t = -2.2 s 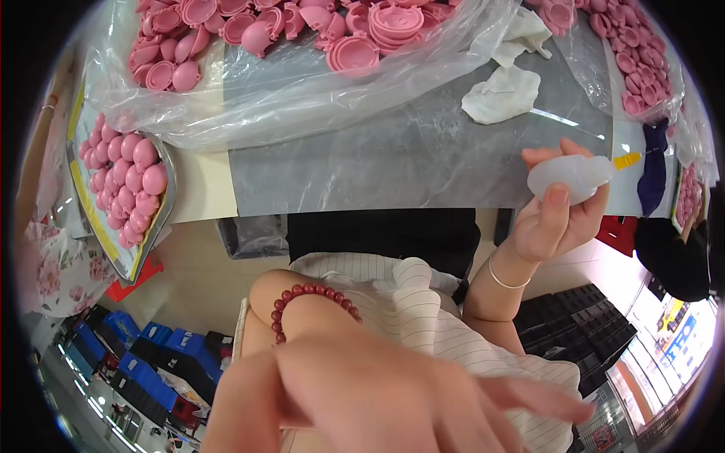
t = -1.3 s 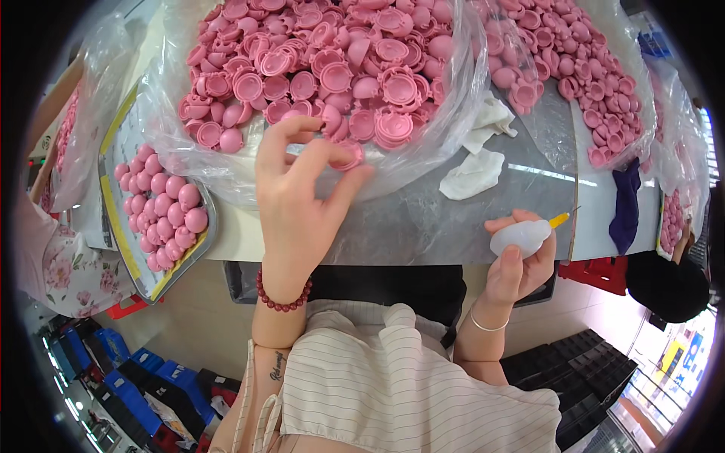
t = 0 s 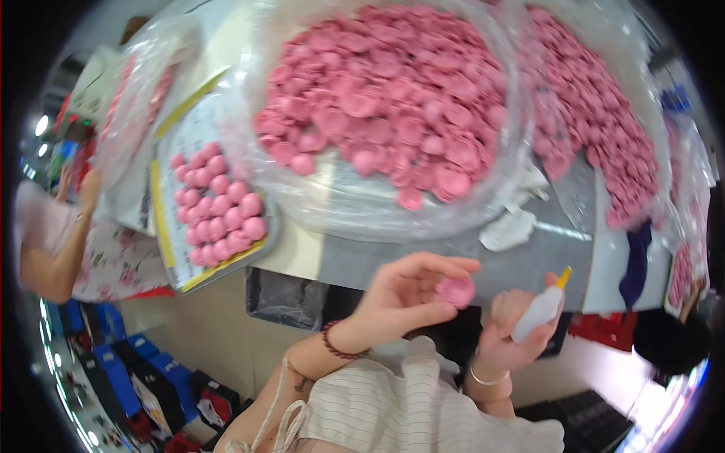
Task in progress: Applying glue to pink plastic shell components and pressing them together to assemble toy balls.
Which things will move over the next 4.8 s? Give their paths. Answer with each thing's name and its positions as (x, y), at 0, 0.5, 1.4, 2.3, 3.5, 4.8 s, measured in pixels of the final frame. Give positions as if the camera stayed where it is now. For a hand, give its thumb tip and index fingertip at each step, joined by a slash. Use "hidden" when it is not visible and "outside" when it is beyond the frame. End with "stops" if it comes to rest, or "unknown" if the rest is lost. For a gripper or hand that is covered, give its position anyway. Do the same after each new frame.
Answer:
translucent glue bottle with yellow nozzle: (538, 314) (539, 346) (519, 343) (518, 333) (619, 267) (619, 267)
large pink half shell: (457, 291) (468, 302) (464, 291) (453, 285) (446, 294) (461, 299)
left hand: (454, 313)/(463, 273) (439, 325)/(445, 269) (442, 319)/(442, 271) (431, 315)/(433, 273) (416, 303)/(426, 254) (446, 321)/(455, 282)
right hand: (548, 332)/(542, 279) (531, 390)/(533, 328) (493, 396)/(507, 325) (506, 380)/(513, 311) (576, 174)/(579, 149) (450, 335)/(476, 289)

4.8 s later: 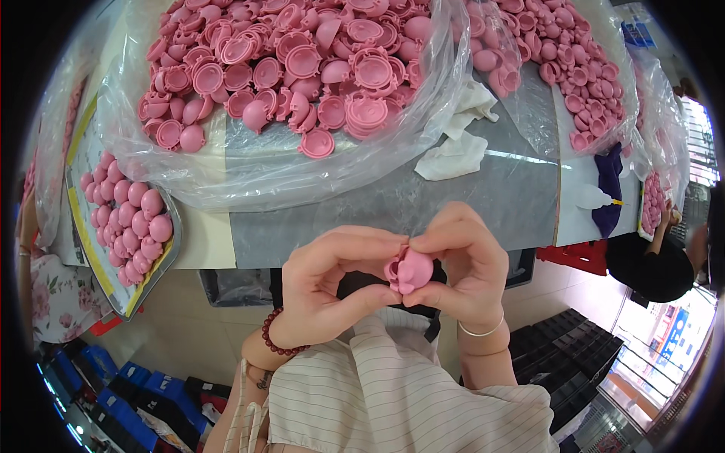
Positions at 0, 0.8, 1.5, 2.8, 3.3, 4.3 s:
translucent glue bottle with yellow nozzle: (591, 198) (591, 198) (599, 197) (517, 214) (509, 296) (473, 342)
large pink half shell: (400, 270) (388, 263) (325, 255) hidden hidden hidden
small pink half shell: (415, 271) (390, 252) hidden hidden hidden hidden
large pink half shell: (256, 114) (256, 114) (256, 114) (255, 128) (379, 262) (397, 274)
left hand: (392, 292)/(391, 243) (398, 310)/(384, 229) (253, 260)/(344, 233) (255, 135)/(253, 101) (354, 282)/(367, 216) (385, 302)/(386, 240)
right hand: (400, 308)/(421, 246) (405, 276)/(425, 260) (589, 185)/(591, 181) (507, 208)/(510, 186) (499, 333)/(524, 240) (441, 388)/(459, 302)

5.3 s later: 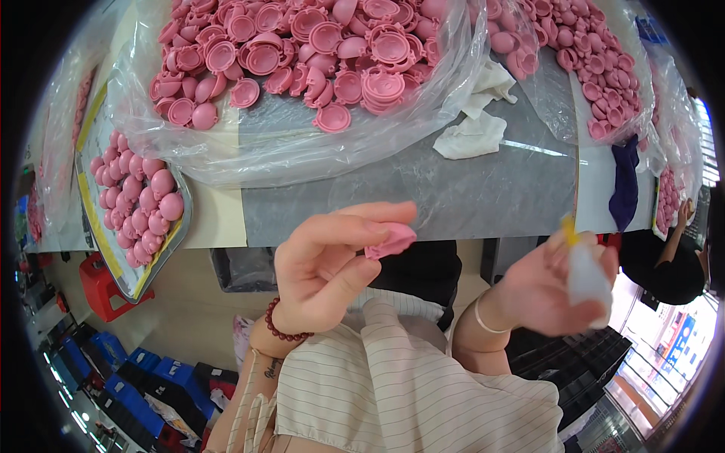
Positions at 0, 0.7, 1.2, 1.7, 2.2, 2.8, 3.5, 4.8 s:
translucent glue bottle with yellow nozzle: (587, 279) hidden hidden hidden (603, 177) (603, 177) (603, 177) (540, 187)
large pink half shell: (391, 240) (371, 248) (358, 242) (350, 226) (368, 230) (380, 229) (426, 251) (364, 251)
small pink half shell: hidden hidden hidden (561, 91) (499, 162) (491, 200) (439, 250) hidden
left hand: (377, 262)/(378, 220) (350, 262)/(365, 201) (339, 266)/(354, 200) (329, 252)/(345, 192) (348, 255)/(357, 189) (371, 254)/(371, 189) (421, 284)/(426, 228) (316, 265)/(379, 227)
right hand: (599, 326)/(603, 241) (641, 193)/(646, 185) (552, 68)/(557, 61) (568, 93)/(570, 81) (505, 172)/(503, 147) (501, 211)/(508, 178) (421, 279)/(447, 225) (536, 192)/(531, 160)

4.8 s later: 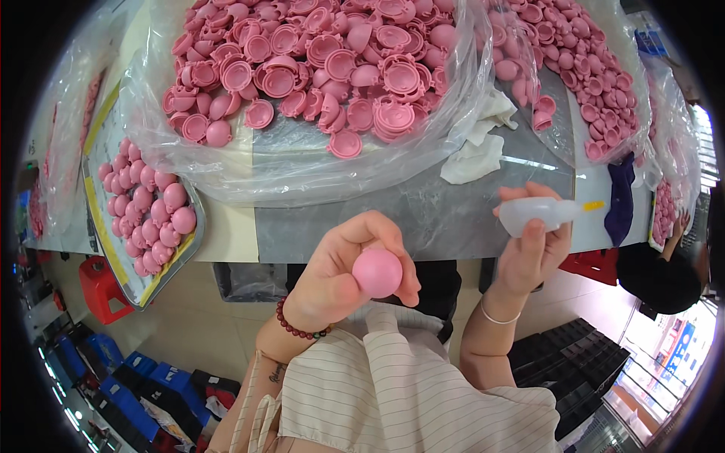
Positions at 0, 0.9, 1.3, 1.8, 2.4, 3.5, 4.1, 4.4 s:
translucent glue bottle with yellow nozzle: (538, 214) (528, 215) (527, 217) (487, 295) (544, 325) (514, 340) (516, 334) (532, 336)
large pink half shell: (377, 273) (146, 195) (153, 194) stops
large pink half shell: (346, 144) (346, 144) (342, 143) (426, 280) (429, 280) (431, 278) (421, 272) (420, 269)
left hand: (338, 287)/(392, 252) (146, 182)/(118, 163) (340, 163)/(334, 146) (429, 318)/(418, 250) (419, 307)/(420, 245) (413, 305)/(424, 254) (404, 300)/(411, 250) (408, 302)/(408, 250)
right hand: (535, 219)/(531, 187) (531, 217)/(525, 187) (529, 220)/(525, 189) (471, 328)/(462, 275) (524, 370)/(553, 294) (511, 405)/(503, 302) (507, 382)/(507, 305) (519, 393)/(535, 318)

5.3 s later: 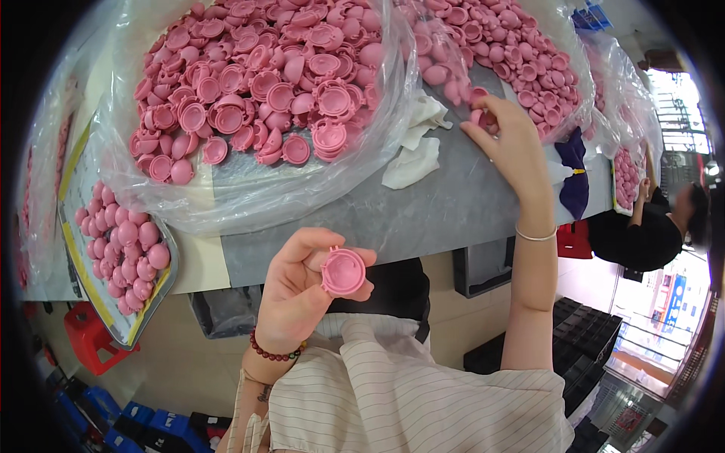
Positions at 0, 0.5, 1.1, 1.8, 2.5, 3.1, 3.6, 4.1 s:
translucent glue bottle with yellow nozzle: (560, 172) (560, 172) (560, 172) (560, 172) (560, 172) (567, 187) (544, 208) (506, 232)
large pink half shell: (343, 272) (351, 257) (375, 274) (373, 272) (371, 287) (253, 282) (129, 250) hidden
small pink half shell: (485, 119) (416, 220) (387, 273) (371, 259) hidden hidden hidden hidden
large pink half shell: (214, 149) (214, 149) (214, 149) (214, 149) (214, 149) (214, 149) (214, 149) (231, 170)
left hand: (324, 294)/(333, 231) (345, 283)/(334, 225) (373, 297)/(366, 254) (384, 297)/(367, 240) (373, 312)/(377, 269) (269, 307)/(262, 253) (136, 239)/(130, 226) (231, 186)/(220, 177)
right hand: (476, 127)/(482, 108) (419, 235)/(427, 212) (386, 300)/(389, 252) (394, 294)/(408, 252) (389, 324)/(403, 252) (568, 187)/(562, 178) (551, 218)/(542, 188) (524, 251)/(500, 215)

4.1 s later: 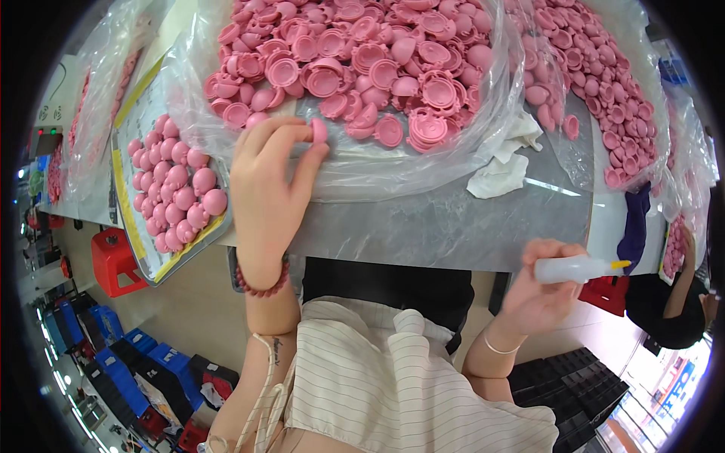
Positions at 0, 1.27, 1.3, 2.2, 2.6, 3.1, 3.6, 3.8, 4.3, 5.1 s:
translucent glue bottle with yellow nozzle: (571, 268) (514, 340) (514, 340) (525, 329) (537, 334) (625, 233) (618, 228) stops
large pink half shell: (317, 133) (450, 272) (450, 272) (444, 276) (442, 270) (423, 274) (417, 259) (405, 258) (419, 258) (450, 281)
small pink half shell: (571, 127) (571, 127) (571, 127) (571, 127) (571, 127) (571, 127) (570, 126) (578, 150) (527, 230) (463, 283)
left hand: (313, 149)/(304, 137) (440, 299)/(437, 239) (440, 301)/(437, 240) (437, 309)/(436, 254) (434, 290)/(438, 255) (405, 290)/(419, 241) (408, 288)/(409, 231) (398, 287)/(396, 230) (412, 293)/(410, 230) (443, 301)/(454, 257)
right hand: (581, 292)/(568, 250) (466, 387)/(500, 307) (466, 388)/(500, 307) (498, 379)/(520, 292) (538, 391)/(539, 304) (619, 227)/(635, 232) (574, 140)/(577, 112) (568, 161)/(576, 137) (531, 239)/(546, 210) (451, 295)/(471, 271)

